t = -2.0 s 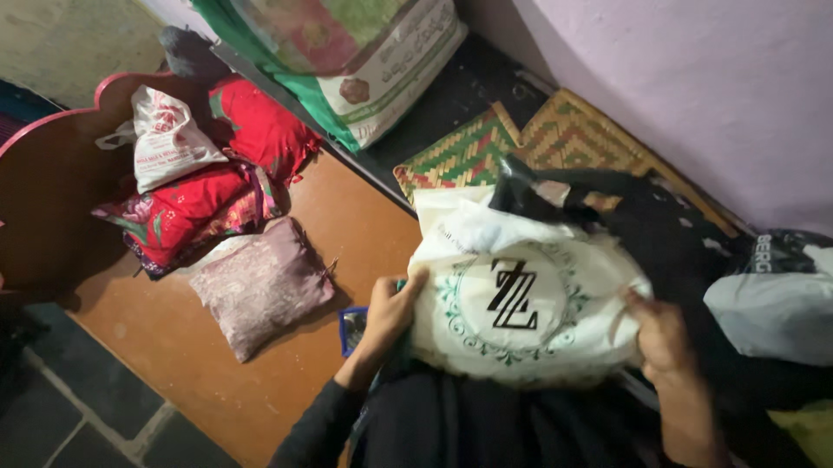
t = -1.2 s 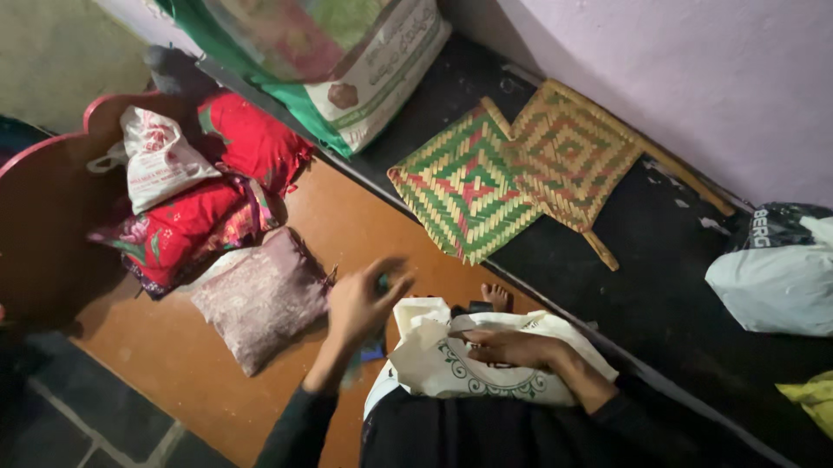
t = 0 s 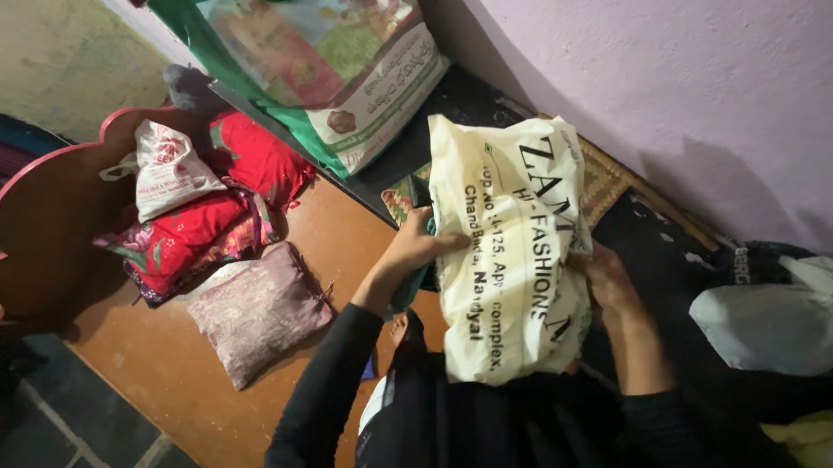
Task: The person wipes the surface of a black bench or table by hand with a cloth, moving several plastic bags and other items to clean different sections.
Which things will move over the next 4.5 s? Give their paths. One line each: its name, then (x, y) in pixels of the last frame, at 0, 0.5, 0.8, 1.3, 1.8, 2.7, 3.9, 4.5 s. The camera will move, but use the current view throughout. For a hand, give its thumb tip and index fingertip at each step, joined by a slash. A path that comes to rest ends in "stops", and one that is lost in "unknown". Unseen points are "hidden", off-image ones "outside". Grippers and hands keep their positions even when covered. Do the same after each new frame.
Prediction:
cream printed plastic shopping bag: (510, 247) (518, 304) (496, 313) (466, 378) (365, 314) (310, 291) (483, 294) (461, 303)
teal cleaning cloth: (409, 283) (396, 327) (327, 308) (321, 361) hidden hidden hidden hidden
tan woven hand fan: (599, 175) (599, 175) (599, 175) (599, 175) (599, 175) (442, 145) outside outside
green and red woven hand fan: (409, 195) (409, 195) (409, 195) (409, 195) (409, 195) (409, 195) outside outside
left hand: (465, 241)/(448, 216) (440, 302)/(439, 262) (382, 286)/(383, 232) (442, 389)/(427, 345) (364, 327)/(356, 313) (296, 313)/(299, 312) (462, 305)/(463, 290) (445, 323)/(444, 314)
right hand: (568, 255)/(556, 238) (550, 289)/(539, 270) (540, 305)/(547, 304) (480, 331)/(471, 312) (629, 212)/(641, 191) (550, 242)/(560, 242) outside (746, 405)/(752, 415)

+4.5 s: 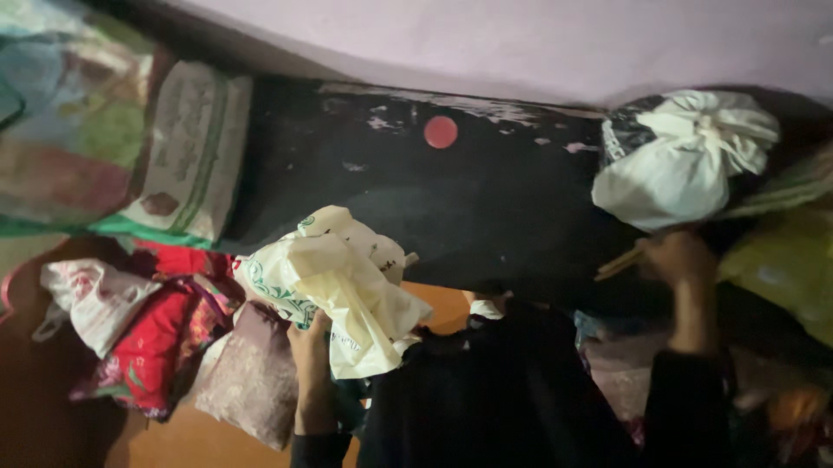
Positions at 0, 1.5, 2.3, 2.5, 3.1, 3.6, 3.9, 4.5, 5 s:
cream printed plastic shopping bag: (336, 286) outside (405, 451) (405, 443) (469, 377) (516, 325) (510, 325) (478, 383) outside
teal cleaning cloth: hidden hidden outside outside (441, 411) (483, 379) (485, 372) (479, 460) outside
small round red lid: (440, 131) (472, 300) (524, 325) (542, 322) (622, 223) hidden hidden hidden hidden
left hand: (325, 312)/(326, 303) outside outside/(396, 455) (411, 458)/(403, 448) (470, 398)/(461, 386) (487, 325)/(481, 312) (482, 315)/(483, 309) (485, 389)/(478, 376) outside/(420, 467)
right hand: (638, 242)/(650, 247) (411, 358)/(408, 324) (471, 375)/(470, 345) (485, 372)/(493, 337) (555, 296)/(574, 279) (616, 253)/(631, 234) (601, 274)/(610, 261) (527, 344)/(522, 332) (446, 445)/(441, 426)

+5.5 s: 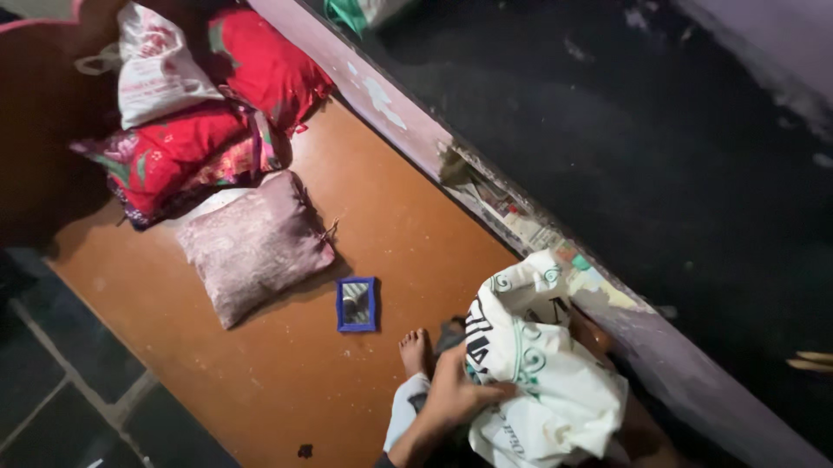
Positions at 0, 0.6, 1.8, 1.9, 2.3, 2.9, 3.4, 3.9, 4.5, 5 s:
cream printed plastic shopping bag: (544, 371) (452, 250) outside outside outside outside (164, 5) (291, 39) outside outside
teal cleaning cloth: hidden hidden (328, 3) outside outside (458, 10) outside outside (671, 86) outside
left hand: (515, 393)/(510, 356) (420, 243)/(422, 214) outside outside outside outside outside (273, 9)/outside outside outside
right hand: (559, 343)/(532, 327) (500, 213)/(491, 182) outside outside (293, 8)/outside (441, 13)/outside (357, 1)/outside outside (613, 75)/(622, 71) (537, 18)/(568, 7)

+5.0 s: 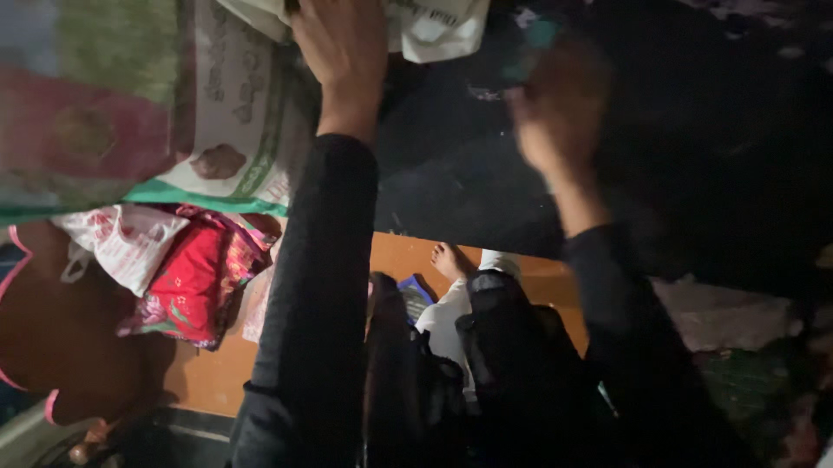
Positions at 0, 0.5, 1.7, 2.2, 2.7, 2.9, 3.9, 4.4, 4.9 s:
cream printed plastic shopping bag: (404, 20) (432, 31) (352, 16) stops
teal cleaning cloth: (536, 45) (425, 176) (623, 116) (616, 188) (652, 225) (713, 293) (772, 271) (777, 246) (774, 241)
tan woven hand fan: hidden hidden hidden outside outside outside outside outside (355, 215)
green and red woven hand fan: hidden hidden hidden hidden hidden hidden outside (708, 56) (405, 303)
left hand: outside (382, 29)/outside (462, 228)/(452, 207) (573, 243)/(573, 223) (613, 263)/(615, 249) (649, 251)/(651, 244) outside/(807, 202) (788, 262)/(772, 260) (540, 254)/(548, 270)
right hand: (513, 91)/(538, 55) (434, 205)/(449, 167) (593, 136)/(622, 106) (601, 219)/(597, 192) (669, 255)/(660, 234) (745, 276)/(732, 271) (822, 210)/outside (813, 210)/(824, 215) (789, 228)/(803, 228)

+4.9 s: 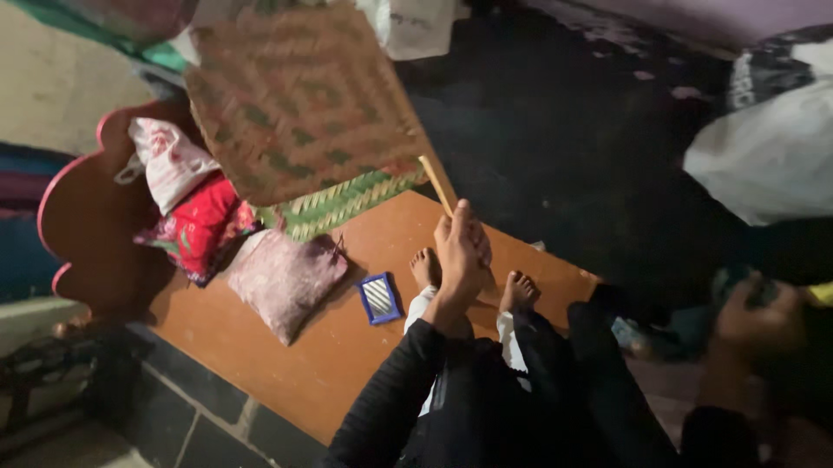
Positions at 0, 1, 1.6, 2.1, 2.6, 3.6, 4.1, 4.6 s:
teal cleaning cloth: (731, 292) (747, 298) (765, 293) (757, 293) (753, 289) (832, 74) outside outside
tan woven hand fan: (306, 104) (337, 105) (343, 102) stops
green and red woven hand fan: (332, 205) (385, 130) (400, 121) stops
knotted white and black plastic bag: (771, 137) (771, 137) (771, 137) outside (598, 61) (495, 18) stops
left hand: (465, 203)/(469, 221) (467, 97)/(433, 82) (808, 83)/(819, 34) outside outside (527, 161)/(508, 144) (535, 153)/(514, 137) (535, 152)/(516, 136)
right hand: (748, 282)/(765, 287) (783, 279)/(791, 285) (800, 279)/(811, 285) (796, 275)/(801, 285) (786, 271)/(794, 279) (807, 81)/(811, 76) (683, 31)/(683, 36) outside

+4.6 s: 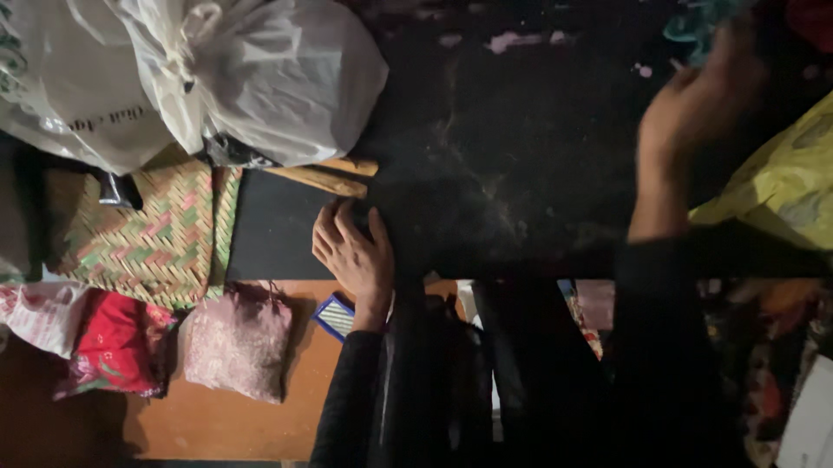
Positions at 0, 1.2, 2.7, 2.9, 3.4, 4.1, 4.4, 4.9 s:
teal cleaning cloth: (703, 29) (452, 63) (562, 193) (401, 235) (445, 215) (463, 169) (547, 86) (495, 248)
left hand: (372, 211)/(346, 201) (357, 215)/(334, 205) (331, 222)/(321, 205) (330, 221)/(322, 203) (341, 224)/(333, 207) (351, 223)/(340, 207) (354, 224)/(341, 208) (365, 219)/(355, 201)
right hand: (671, 75)/(700, 29) (446, 106)/(456, 87) (542, 212)/(571, 187) (412, 255)/(411, 229) (441, 236)/(454, 214) (476, 202)/(488, 174) (558, 97)/(579, 68) (498, 264)/(503, 240)

